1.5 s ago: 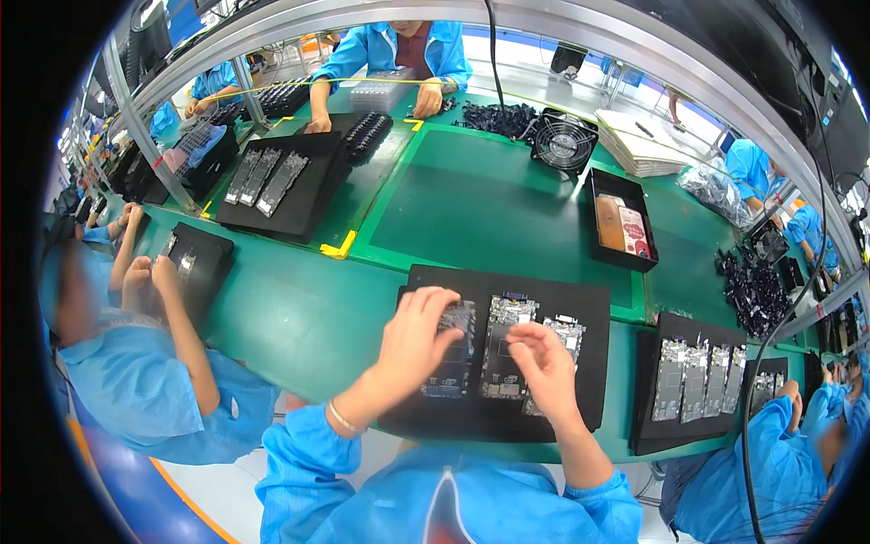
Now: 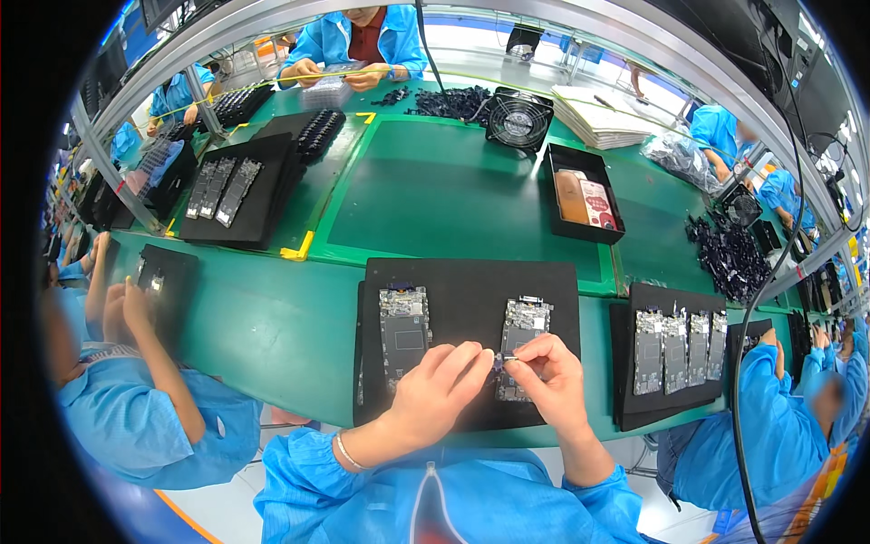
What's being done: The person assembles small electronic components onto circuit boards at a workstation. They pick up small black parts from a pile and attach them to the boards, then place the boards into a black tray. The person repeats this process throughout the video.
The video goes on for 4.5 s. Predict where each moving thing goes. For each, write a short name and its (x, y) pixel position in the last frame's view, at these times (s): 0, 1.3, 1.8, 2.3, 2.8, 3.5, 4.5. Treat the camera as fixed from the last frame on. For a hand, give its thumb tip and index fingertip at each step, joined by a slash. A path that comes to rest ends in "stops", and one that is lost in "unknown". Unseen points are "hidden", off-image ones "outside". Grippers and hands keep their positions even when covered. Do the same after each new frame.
phone circuit board: (487, 370) (478, 323) (478, 323) (478, 323) (478, 323) (478, 323) (462, 359)
phone circuit board: (522, 347) (545, 367) (547, 368) (538, 373) (540, 368) (534, 345) (534, 345)
left hand: (474, 380)/(488, 355) (528, 377)/(545, 349) (521, 384)/(541, 361) (514, 380)/(528, 357) (513, 377)/(526, 351) (463, 329)/(470, 282) (447, 353)/(458, 310)
right hand: (508, 366)/(516, 359) (557, 364)/(566, 355) (556, 371)/(564, 366) (549, 362)/(548, 358) (548, 361)/(548, 357) (545, 324)/(543, 324) (483, 329)/(477, 325)

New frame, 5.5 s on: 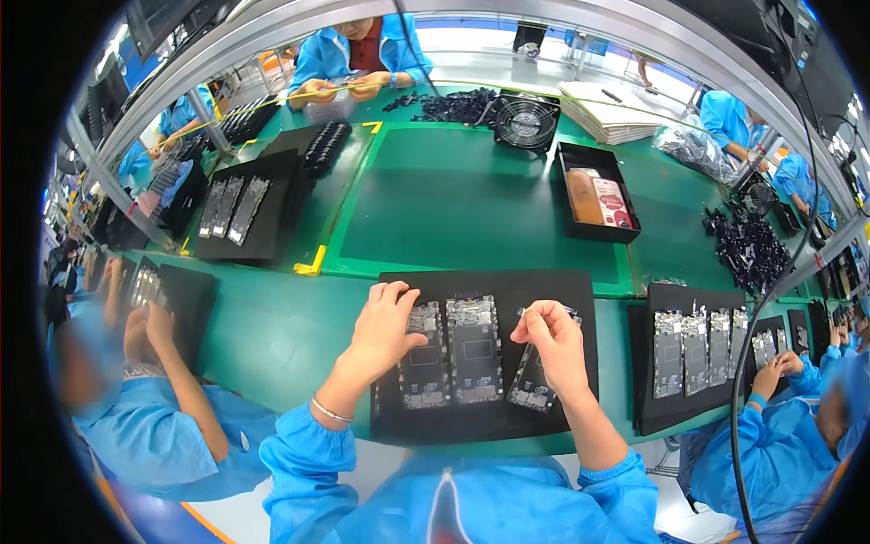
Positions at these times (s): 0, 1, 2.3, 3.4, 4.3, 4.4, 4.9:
phone circuit board: (423, 356) (416, 374) (261, 379) stops
black foam tray: (696, 350) (696, 350) (704, 359) (472, 361) stops
phone circuit board: (667, 354) (667, 354) (680, 359) (403, 378) (432, 363) (435, 367) (443, 375)
phone circuit board: (695, 351) (695, 351) (709, 353) (466, 363) stops
phone circuit board: (719, 347) (719, 347) (745, 355) (513, 360) stops
left hand: (425, 339)/(417, 289) (408, 358)/(406, 316) (666, 370)/(658, 352) (417, 362)/(415, 324) (428, 371)/(425, 344) (431, 376)/(428, 349) (434, 381)/(434, 357)
right hand: (527, 311)/(523, 315) (447, 317)/(442, 319) (758, 342)/(756, 346) (468, 407)/(472, 379) (448, 359)/(447, 346) (449, 364)/(449, 351) (449, 369)/(453, 359)

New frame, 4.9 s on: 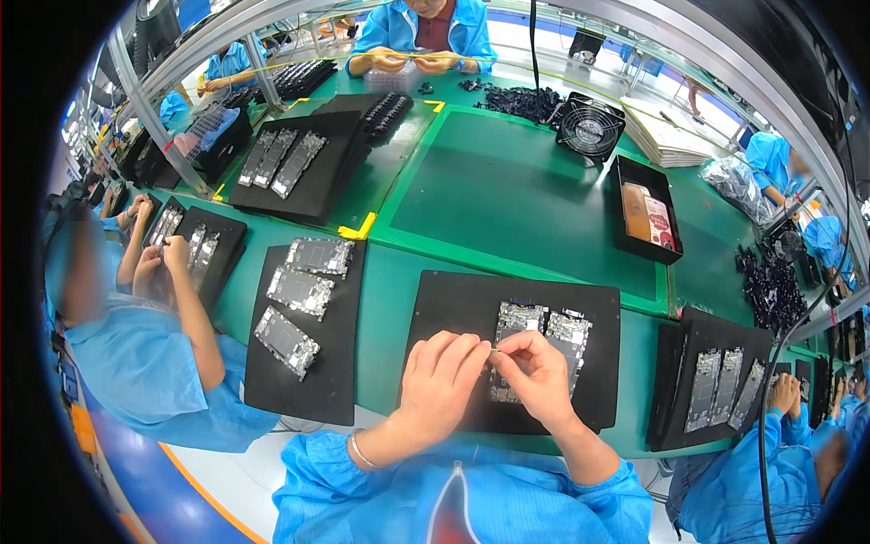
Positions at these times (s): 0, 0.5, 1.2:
phone circuit board: (483, 362) (452, 333) (452, 333)
phone circuit board: (515, 351) (515, 351) (537, 368)
left hand: (476, 367)/(485, 343) (526, 331)/(528, 286) (521, 373)/(537, 348)
right hand: (493, 357)/(499, 347) (570, 324)/(567, 316) (552, 364)/(556, 351)

